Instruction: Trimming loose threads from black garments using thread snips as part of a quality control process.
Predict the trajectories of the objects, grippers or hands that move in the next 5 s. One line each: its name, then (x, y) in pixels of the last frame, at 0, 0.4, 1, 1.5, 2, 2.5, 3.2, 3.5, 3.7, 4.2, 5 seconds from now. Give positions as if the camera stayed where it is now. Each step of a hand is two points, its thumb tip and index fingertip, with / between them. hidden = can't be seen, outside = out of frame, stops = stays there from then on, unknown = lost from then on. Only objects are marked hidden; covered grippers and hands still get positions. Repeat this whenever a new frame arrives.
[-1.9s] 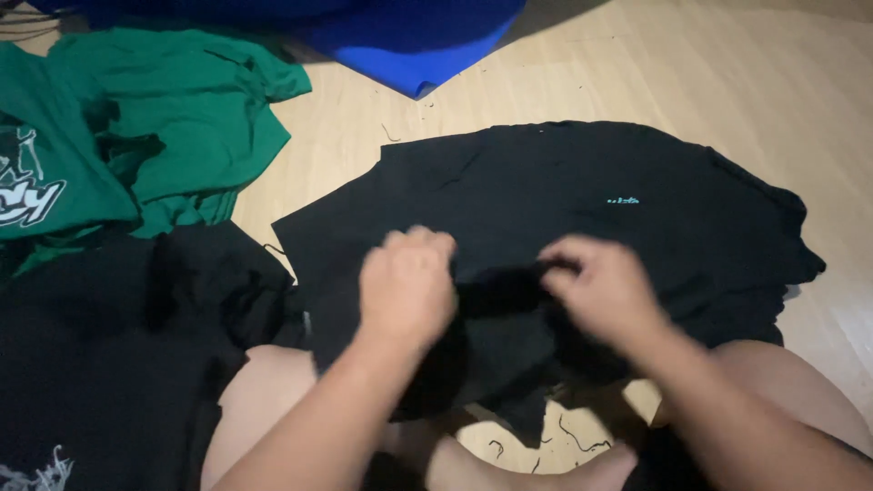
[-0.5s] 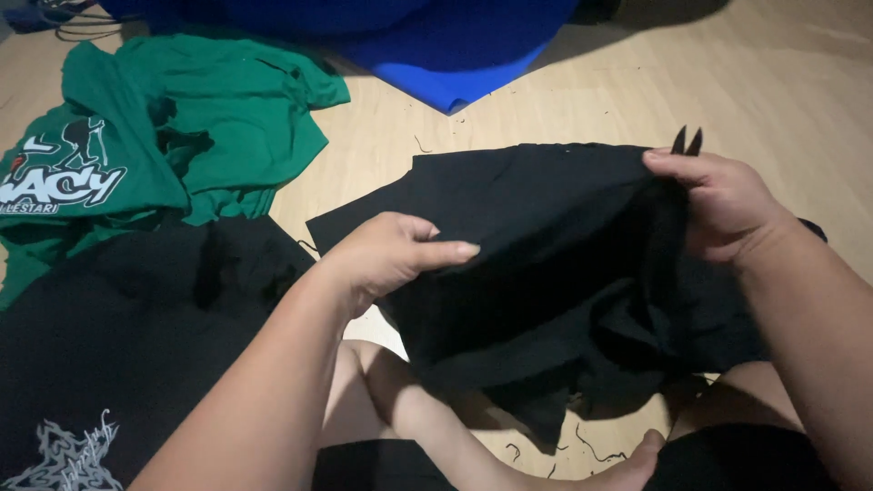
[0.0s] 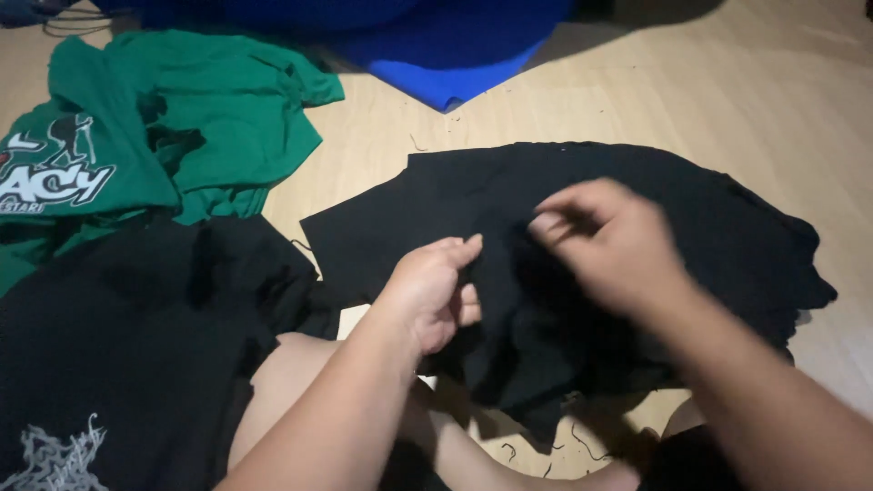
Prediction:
black T-shirt with small teal logo: (546, 286) (541, 281) (562, 263) (563, 265) (572, 268) (563, 277) (559, 279) (558, 273) (559, 272) (558, 269) (547, 267)
black thread snips: (570, 221) (561, 257) (649, 244) (603, 276) (600, 189) (590, 227) (580, 234) (575, 258) (577, 263) (584, 269) (572, 210)
left hand: (476, 243)/(477, 252) (453, 170)/(461, 169) (396, 139)/(382, 129) (494, 181)/(439, 122) (538, 213)/(478, 151) (534, 216)/(530, 234) (516, 219)/(519, 242) (458, 184)/(490, 189) (466, 190)/(487, 200) (471, 160)/(475, 173) (453, 172)/(462, 185)
right hand: (546, 230)/(546, 217) (529, 264)/(547, 226) (635, 232)/(625, 221) (581, 299)/(561, 283) (566, 194)/(561, 184) (568, 234)/(560, 237) (559, 244)/(554, 247) (524, 270)/(558, 238) (554, 273)/(569, 237) (573, 281)/(563, 247) (568, 235)/(546, 186)

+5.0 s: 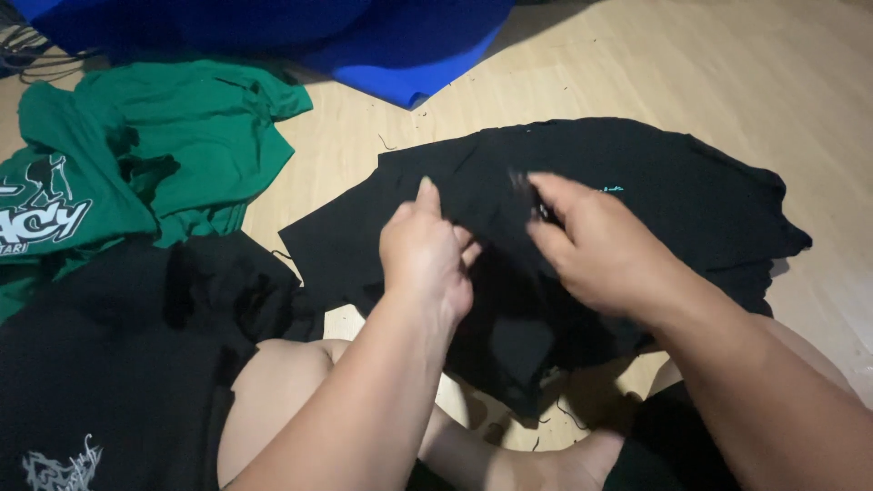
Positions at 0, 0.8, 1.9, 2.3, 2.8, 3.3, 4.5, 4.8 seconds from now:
black T-shirt with small teal logo: (525, 259) (532, 255) (543, 262) (543, 265) stops
black thread snips: (535, 202) (555, 156) (538, 194) (544, 195) (545, 208) (543, 210) (554, 203) (558, 204)
left hand: (421, 183)/(435, 194) (481, 168)/(472, 151) (505, 190)/(487, 175) (509, 196)/(494, 178) (502, 189)/(489, 184) (523, 206)/(500, 189) (515, 192)/(505, 182) (516, 194)/(510, 182)
right hand: (534, 226)/(509, 183) (564, 190)/(556, 162) (558, 214)/(549, 211) (563, 216)/(547, 219) (567, 226)/(555, 228) (567, 220)/(555, 222) (575, 225)/(566, 232) (579, 225)/(570, 239)

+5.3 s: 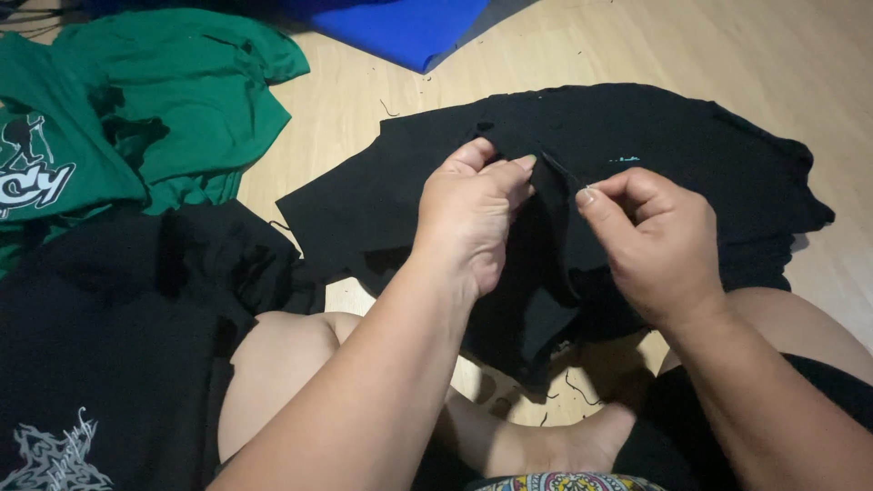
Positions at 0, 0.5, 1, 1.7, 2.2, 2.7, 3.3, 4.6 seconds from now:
black thread snips: (567, 177) (566, 180) (569, 196) (576, 170) (601, 177) (604, 185) (590, 214) (655, 162)
left hand: (523, 165)/(498, 144) (531, 159)/(530, 166) (506, 147)/(502, 154) (531, 157)/(528, 149) (543, 185)/(540, 170) (510, 192)/(509, 175) (511, 167)/(520, 175) (514, 152)/(489, 142)
right hand: (589, 200)/(584, 208) (590, 200)/(585, 209) (591, 221)/(587, 223) (601, 195)/(592, 208) (569, 200)/(579, 175) (576, 197)/(585, 194) (534, 248)/(568, 204) (606, 185)/(606, 176)

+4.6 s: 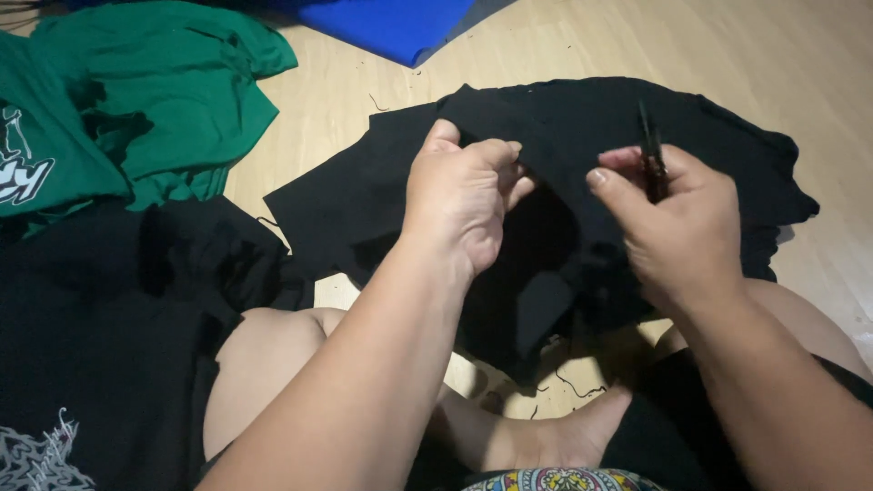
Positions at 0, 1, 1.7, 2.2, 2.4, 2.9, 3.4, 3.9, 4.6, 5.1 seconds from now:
black thread snips: (651, 157) (566, 157) (554, 158) (560, 159) (559, 168) (545, 184) (544, 183) (549, 181) (545, 198) (545, 194)
left hand: (509, 148)/(484, 137) (509, 147)/(489, 131) (513, 152)/(500, 138) (517, 153)/(453, 123) (516, 162)/(457, 124) (509, 166)/(515, 162) (501, 173)/(487, 155) (516, 174)/(489, 157) (488, 149)/(478, 153) (507, 175)/(504, 177)
right hand: (601, 181)/(602, 172) (581, 182)/(569, 160) (573, 178)/(570, 175) (581, 179)/(570, 184) (579, 190)/(578, 186) (566, 200)/(568, 194) (572, 196)/(554, 205) (579, 195)/(558, 206) (563, 207)/(554, 213) (559, 203)/(558, 207)

